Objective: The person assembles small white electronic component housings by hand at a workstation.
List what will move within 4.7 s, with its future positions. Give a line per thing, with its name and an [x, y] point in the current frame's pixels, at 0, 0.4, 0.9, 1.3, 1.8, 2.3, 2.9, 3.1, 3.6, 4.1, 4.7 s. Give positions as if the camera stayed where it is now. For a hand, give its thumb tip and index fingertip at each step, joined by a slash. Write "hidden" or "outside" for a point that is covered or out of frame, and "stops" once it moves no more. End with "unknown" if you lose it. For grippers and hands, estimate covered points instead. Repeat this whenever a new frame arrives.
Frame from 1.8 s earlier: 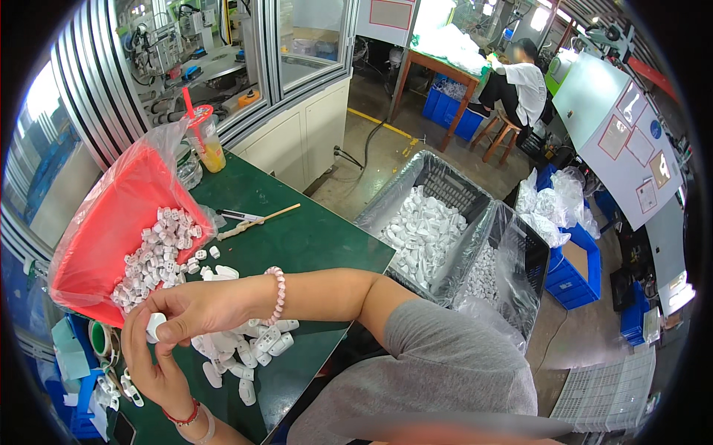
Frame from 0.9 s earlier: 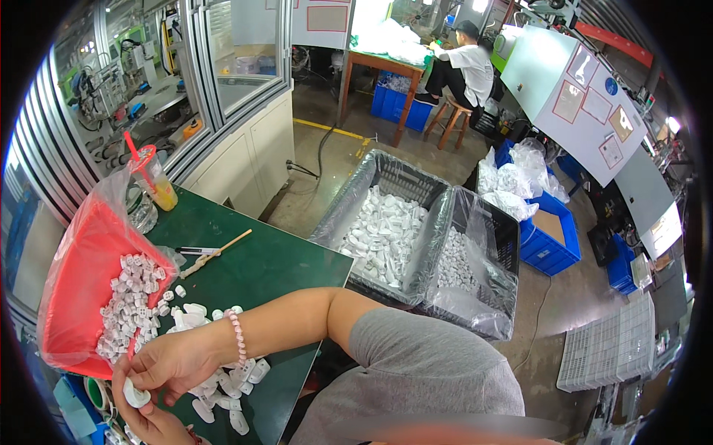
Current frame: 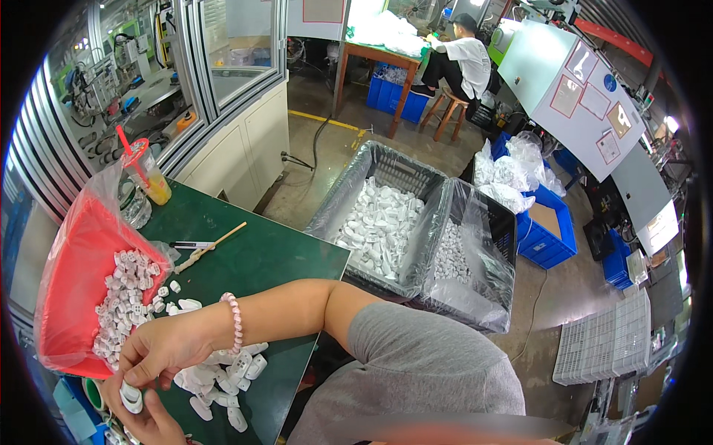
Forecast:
white oval plastic housing: [131, 397] [126, 393] [122, 386] [119, 380] [116, 384] [134, 366] [131, 360] [125, 358] stops
left hand: [130, 392]/[110, 370] [123, 383]/[107, 369] [121, 383]/[101, 371] [120, 384]/[99, 364] [115, 384]/[94, 369] [144, 376]/[115, 365] [142, 375]/[112, 362] [140, 376]/[111, 361] [124, 376]/[121, 352] [123, 374]/[123, 356] [119, 370]/[127, 357]
right hand: [126, 379]/[134, 386] [121, 372]/[126, 379] [124, 371]/[131, 374] [122, 367]/[128, 371] [127, 372]/[132, 375] [134, 351]/[131, 357] [136, 354]/[128, 353] [131, 354]/[126, 349] [130, 353]/[127, 351] [130, 349]/[130, 353] [123, 342]/[121, 352]

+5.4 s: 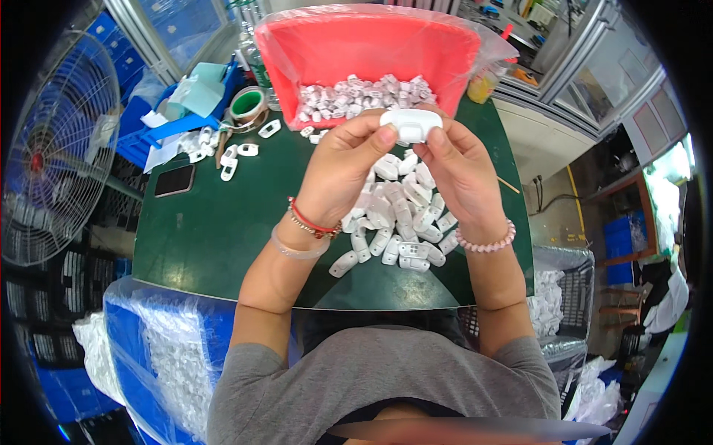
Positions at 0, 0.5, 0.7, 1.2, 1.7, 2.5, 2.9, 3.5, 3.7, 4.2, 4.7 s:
white oval plastic housing: [411, 125] [410, 167] [401, 205] hidden hidden hidden hidden hidden hidden hidden hidden
white oval plastic housing: [247, 149] [250, 149] [251, 148] [328, 107] [404, 134] [407, 134] [397, 129] [425, 150] [410, 138] [405, 134] [411, 136]
small white square switch insert: hidden hidden [433, 149] [430, 146] [431, 122] [414, 128] [438, 132] [422, 152] [410, 142] [405, 137] [410, 141]
left hand: [388, 125]/[403, 122] [290, 120]/[272, 101] [263, 151]/[249, 139] [332, 124]/[316, 90] [414, 160]/[397, 114] [410, 161]/[399, 117] [404, 157]/[389, 105] [424, 175]/[419, 131] [419, 166]/[411, 126] [415, 160]/[402, 122] [419, 160]/[407, 124]
right hand: [438, 130]/[418, 130] [417, 156]/[415, 158] [406, 184]/[408, 183] [427, 152]/[432, 140] [428, 143]/[426, 98] [428, 150]/[425, 118] [457, 133]/[436, 117] [451, 125]/[414, 135] [451, 130]/[414, 139] [450, 136]/[417, 140] [440, 144]/[415, 144]

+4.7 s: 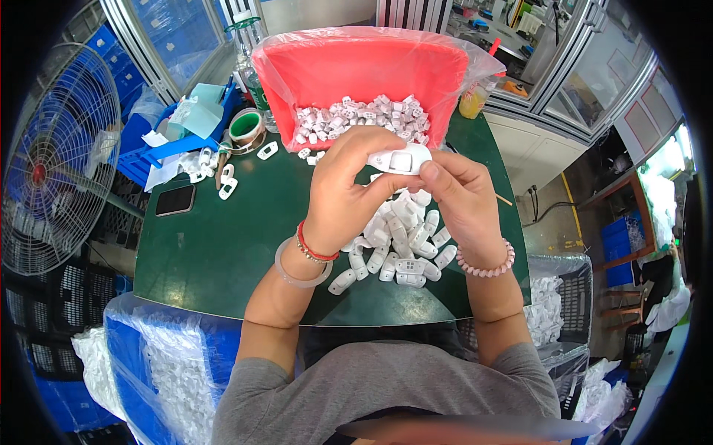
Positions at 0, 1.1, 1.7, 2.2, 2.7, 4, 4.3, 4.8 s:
white oval plastic housing: [400, 159] [408, 154] [411, 147] [409, 147] [403, 140] [408, 153] stops
small white square switch insert: [401, 162] [410, 159] [415, 155] [411, 155] [405, 148] [415, 154] hidden hidden
left hand: [411, 179]/[399, 146] [393, 157]/[402, 149] [402, 158]/[404, 144] [398, 154]/[403, 140] [394, 143]/[398, 122] [406, 162]/[412, 132] [392, 163]/[410, 136] [389, 162]/[407, 138]
right hand: [430, 164]/[406, 164] [431, 166]/[415, 165] [422, 158]/[415, 146] [419, 160]/[413, 147] [420, 148]/[405, 141] [414, 153]/[405, 130] [409, 156]/[399, 135] [407, 156]/[396, 135]

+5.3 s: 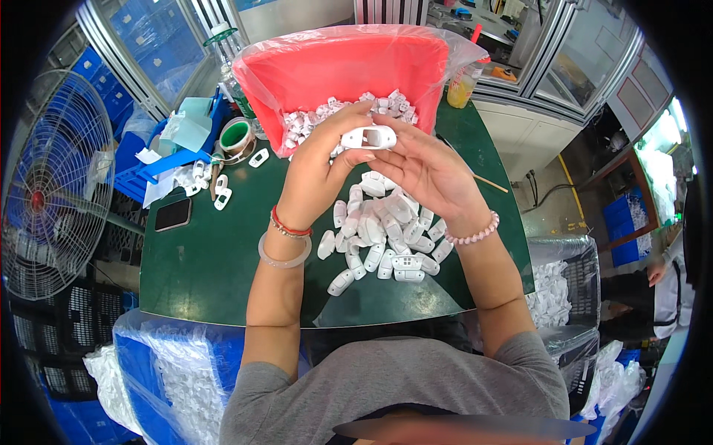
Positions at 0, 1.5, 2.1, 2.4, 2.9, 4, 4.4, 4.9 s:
white oval plastic housing: [369, 138] [375, 141] [379, 146] [382, 142] [390, 135] [384, 142] [385, 143] [385, 136]
left hand: [370, 153]/[370, 123] [370, 157]/[370, 123] [375, 164]/[376, 127] [378, 159]/[378, 123] [380, 151]/[376, 116] [376, 157]/[376, 142] [373, 149]/[380, 143] [370, 143]/[380, 137]
right hand: [404, 136]/[376, 122] [413, 134]/[389, 133] [407, 146]/[391, 140] [400, 150]/[389, 138] [413, 139]/[398, 132] [403, 156]/[394, 145] [405, 146]/[395, 146] [409, 138]/[392, 136]

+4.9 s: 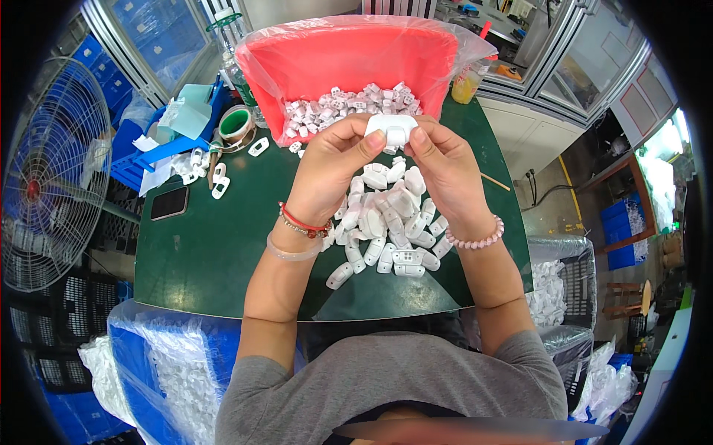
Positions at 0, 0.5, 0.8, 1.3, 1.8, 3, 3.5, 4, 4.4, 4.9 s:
white oval plastic housing: [392, 129] [382, 203] hidden hidden hidden hidden hidden hidden hidden hidden
white oval plastic housing: [258, 147] [261, 147] [262, 147] [242, 104] [357, 135] [359, 146] [366, 151] [368, 149] [384, 143] [382, 144]
small white square switch insert: hidden hidden hidden [409, 133] [396, 134] [400, 143] [375, 150] [368, 150] [391, 145] [385, 150]
left hand: [376, 135]/[386, 130] [281, 129]/[267, 119] [260, 152]/[254, 144] [252, 105]/[238, 88] [362, 152]/[354, 115] [367, 166]/[360, 131] [371, 171]/[367, 136] [372, 166]/[370, 138] [379, 163]/[372, 121] [368, 149]/[373, 141]
right hand: [416, 132]/[399, 129] [386, 190]/[387, 189] [381, 183]/[385, 182] [411, 137]/[411, 131] [406, 140]/[393, 117] [418, 126]/[392, 132] [403, 141]/[381, 139] [408, 138]/[386, 143] [408, 139]/[390, 135] [401, 146]/[387, 137]

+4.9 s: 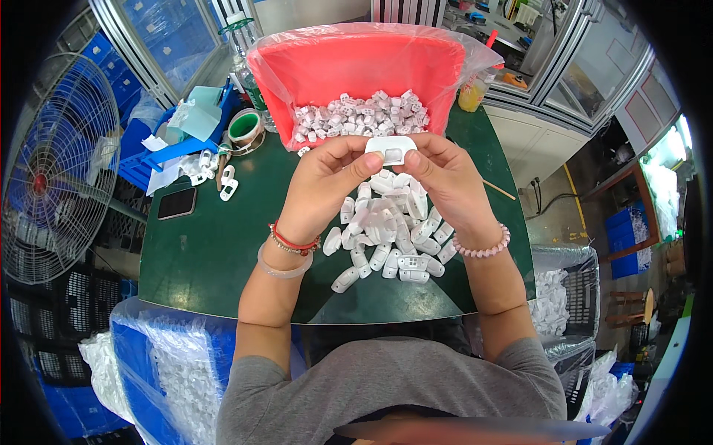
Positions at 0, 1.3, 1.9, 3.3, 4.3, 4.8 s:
white oval plastic housing: [228, 190] [228, 190] [228, 190] [372, 134] [376, 146] [390, 154]
small white square switch insert: hidden hidden hidden [410, 140] [418, 146] [397, 154]
left hand: [377, 154]/[382, 147] [374, 153]/[383, 146] [369, 148]/[381, 146] [379, 147]/[375, 103] [387, 169]/[374, 129] [396, 174]/[389, 137]
right hand: [410, 152]/[396, 143] [416, 154]/[400, 151] [409, 145]/[392, 151] [408, 143]/[411, 138] [437, 149]/[409, 127] [429, 147]/[407, 144]

